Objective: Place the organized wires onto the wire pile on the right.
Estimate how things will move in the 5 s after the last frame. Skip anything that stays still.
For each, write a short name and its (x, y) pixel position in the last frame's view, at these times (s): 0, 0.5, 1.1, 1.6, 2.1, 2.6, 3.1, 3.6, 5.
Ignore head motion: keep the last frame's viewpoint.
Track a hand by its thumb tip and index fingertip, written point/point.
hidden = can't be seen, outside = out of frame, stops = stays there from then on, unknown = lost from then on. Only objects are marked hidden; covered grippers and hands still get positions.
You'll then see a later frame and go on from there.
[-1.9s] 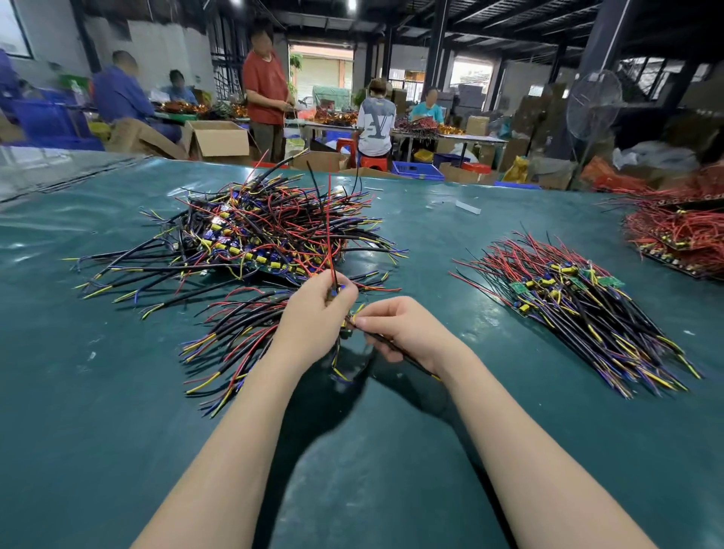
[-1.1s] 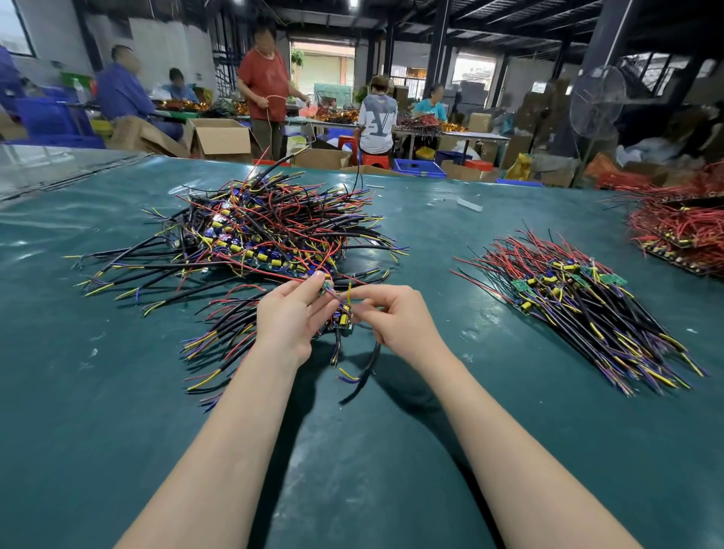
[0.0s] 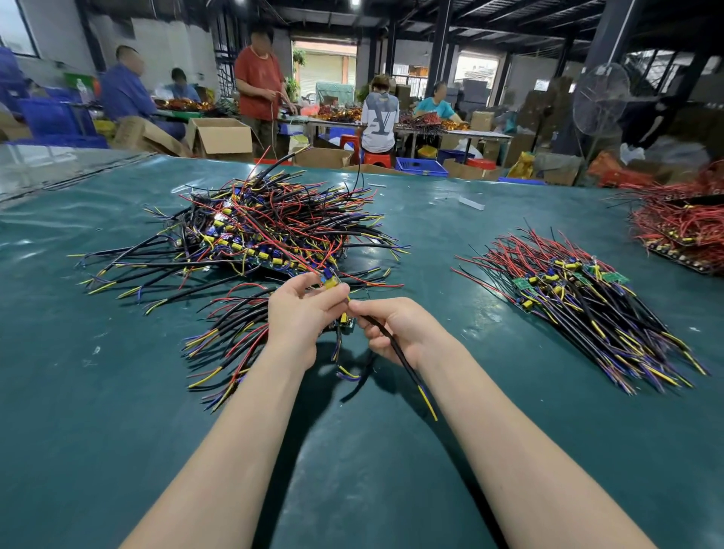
small circuit board with red and black wires: (330, 281) (320, 287) (296, 279) (274, 276) (260, 272) (280, 281) (368, 295) (379, 298) (393, 288)
left hand: (346, 286)/(324, 273) (334, 298)/(318, 282) (310, 283)/(284, 261) (289, 278)/(265, 264) (273, 272)/(247, 267) (292, 271)/(293, 266) (379, 308)/(380, 305) (381, 314)/(379, 305) (371, 310)/(380, 313)
right hand: (345, 308)/(347, 312) (341, 327)/(335, 330) (335, 325)/(344, 348) (368, 352)/(374, 370) (382, 315)/(402, 333) (414, 284)/(401, 347) (372, 289)/(374, 292) (379, 289)/(377, 295) (383, 290)/(387, 294)

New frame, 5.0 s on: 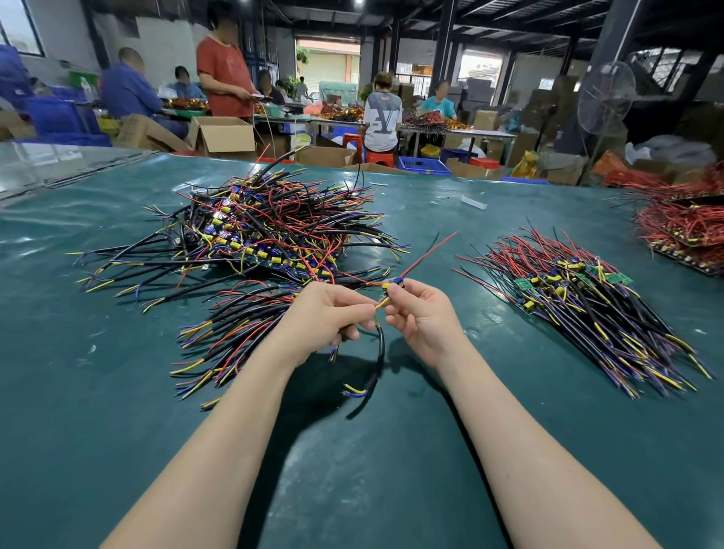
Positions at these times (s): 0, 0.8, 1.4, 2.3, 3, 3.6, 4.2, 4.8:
small circuit board with red and black wires: (391, 286) (386, 294) (385, 295) (386, 307) (383, 326) (376, 306) (396, 328) (391, 329)
left hand: (369, 309)/(378, 311) (375, 304)/(375, 320) (376, 308)/(377, 315) (377, 315)/(374, 316) (375, 336)/(372, 334) (367, 318)/(367, 319) (386, 340)/(386, 341) (380, 342)/(377, 343)
right hand: (381, 288)/(385, 293) (370, 299)/(373, 296) (394, 273)/(382, 276) (406, 290)/(403, 288) (463, 288)/(464, 289) (458, 265)/(424, 285) (439, 289)/(439, 290) (462, 277)/(473, 278)

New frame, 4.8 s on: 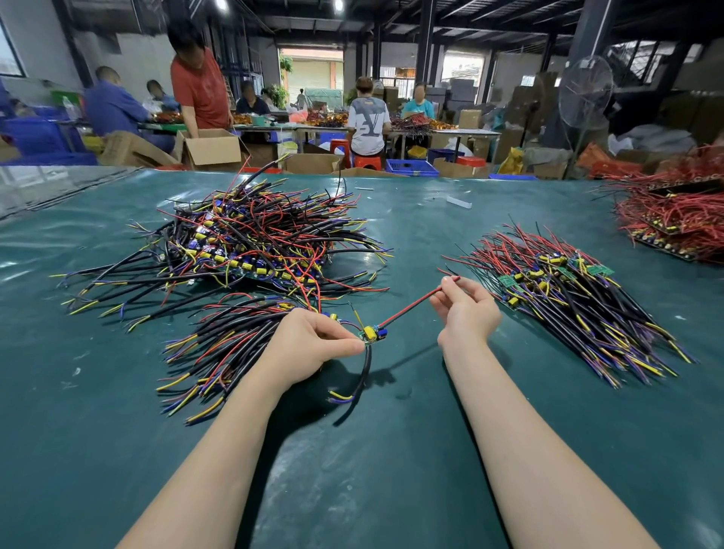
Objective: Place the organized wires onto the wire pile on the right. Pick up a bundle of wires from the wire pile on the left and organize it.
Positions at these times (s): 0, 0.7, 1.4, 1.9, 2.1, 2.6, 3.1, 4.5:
small circuit board with red and black wires: (374, 333) (343, 290) (357, 289) (357, 289) (370, 286) (469, 196) (549, 286) hidden
small circuit board with red and black wires: hidden (329, 331) hidden hidden hidden hidden (364, 334) (368, 297)
left hand: (363, 346)/(360, 348) (341, 298)/(339, 305) (355, 312)/(355, 306) (356, 309)/(359, 311) (381, 319)/(382, 318) (389, 346)/(394, 347) (384, 343)/(397, 345) (354, 296)/(356, 290)
right hand: (442, 277)/(452, 277) (365, 273)/(364, 292) (348, 299)/(367, 290) (346, 304)/(354, 299) (371, 299)/(368, 290) (467, 215)/(469, 203) (566, 299)/(553, 297) (372, 303)/(375, 295)

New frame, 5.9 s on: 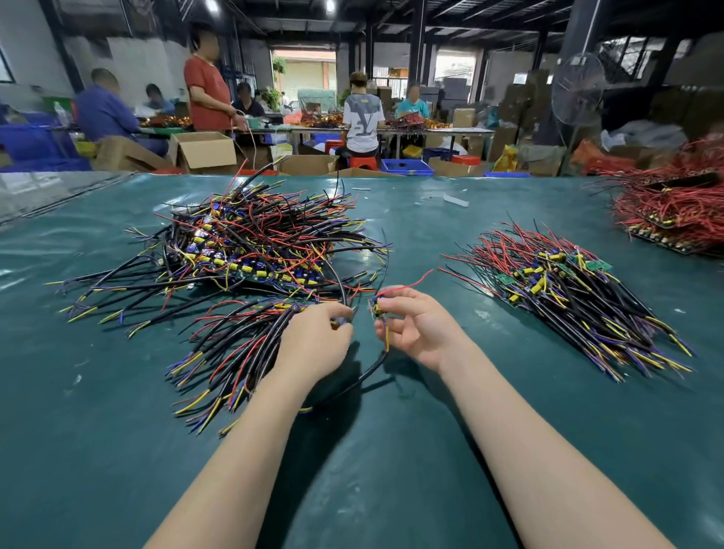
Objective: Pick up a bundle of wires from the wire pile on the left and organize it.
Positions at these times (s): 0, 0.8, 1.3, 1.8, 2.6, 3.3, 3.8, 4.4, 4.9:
small circuit board with red and black wires: (379, 306) (357, 314) (356, 327) (353, 333) (358, 344) (366, 378) (358, 359) (350, 346) (361, 368)
left hand: (346, 316)/(352, 305) (365, 319)/(358, 311) (362, 307)/(359, 315) (353, 323)/(357, 319) (370, 331)/(379, 337) (389, 360)/(396, 361) (373, 346)/(377, 337) (359, 328)/(366, 327) (378, 353)/(384, 348)
right hand: (371, 307)/(379, 296) (359, 309)/(355, 301) (358, 301)/(354, 303) (368, 297)/(366, 296) (374, 297)/(375, 299) (403, 289)/(407, 290) (417, 281)/(415, 286) (346, 315)/(351, 313) (402, 285)/(403, 287)

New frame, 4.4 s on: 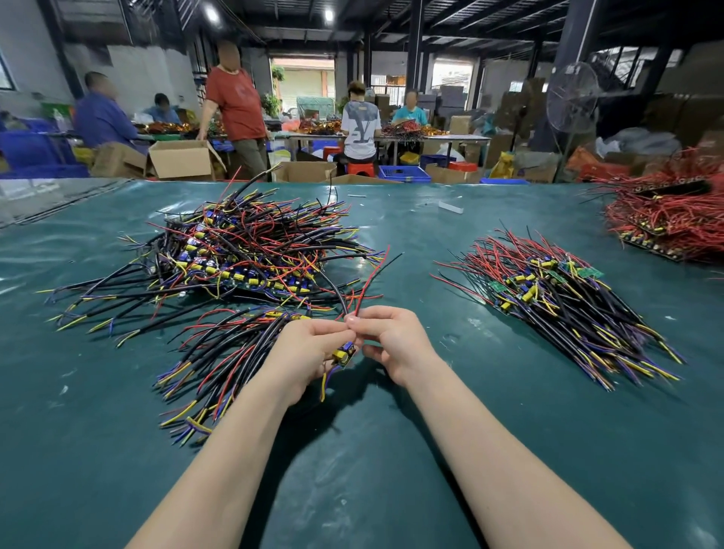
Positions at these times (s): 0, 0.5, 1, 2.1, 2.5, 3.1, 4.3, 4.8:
small circuit board with red and black wires: (344, 353) (355, 376) (355, 381) (344, 337) (350, 343) (343, 353) (339, 374) (328, 365)
left hand: (354, 336)/(361, 334) (372, 361)/(378, 356) (368, 368)/(388, 340) (351, 320)/(353, 314) (355, 314)/(360, 316) (361, 351)/(361, 333) (360, 375)/(390, 337) (348, 361)/(367, 336)
right hand: (341, 323)/(345, 320) (397, 293)/(398, 295) (403, 293)/(400, 303) (353, 306)/(349, 311) (349, 310)/(349, 315) (363, 319)/(366, 325) (384, 305)/(385, 297) (407, 285)/(412, 288)

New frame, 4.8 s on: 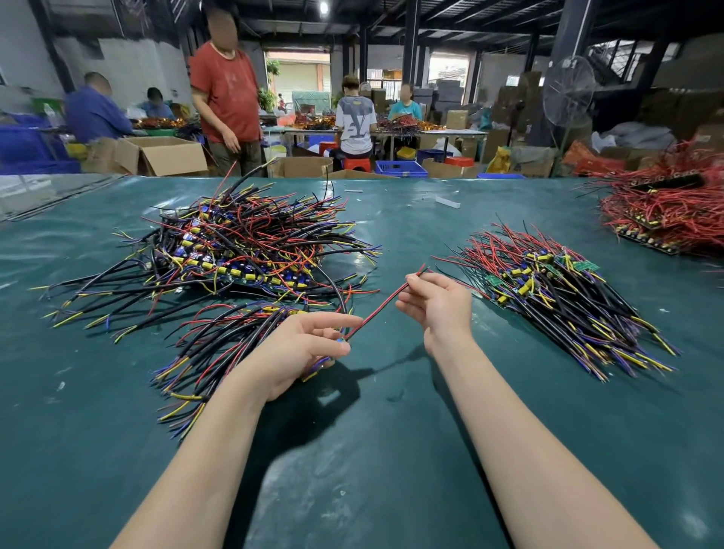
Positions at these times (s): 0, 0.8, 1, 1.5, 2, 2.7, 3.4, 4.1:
small circuit board with red and black wires: (325, 358) (338, 347) (324, 332) (340, 331) (348, 350) (354, 355) (285, 289) (292, 291)
left hand: (345, 354)/(363, 328) (351, 344)/(364, 331) (336, 317)/(338, 302) (352, 329)/(335, 316) (362, 348)/(370, 342) (369, 352)/(374, 346) (289, 276)/(277, 280) (308, 299)/(287, 293)
right hand: (403, 277)/(408, 280) (438, 278)/(432, 284) (404, 272)/(374, 294) (363, 293)/(370, 296) (401, 282)/(408, 276) (430, 274)/(417, 286) (322, 307)/(315, 319) (316, 308)/(321, 333)

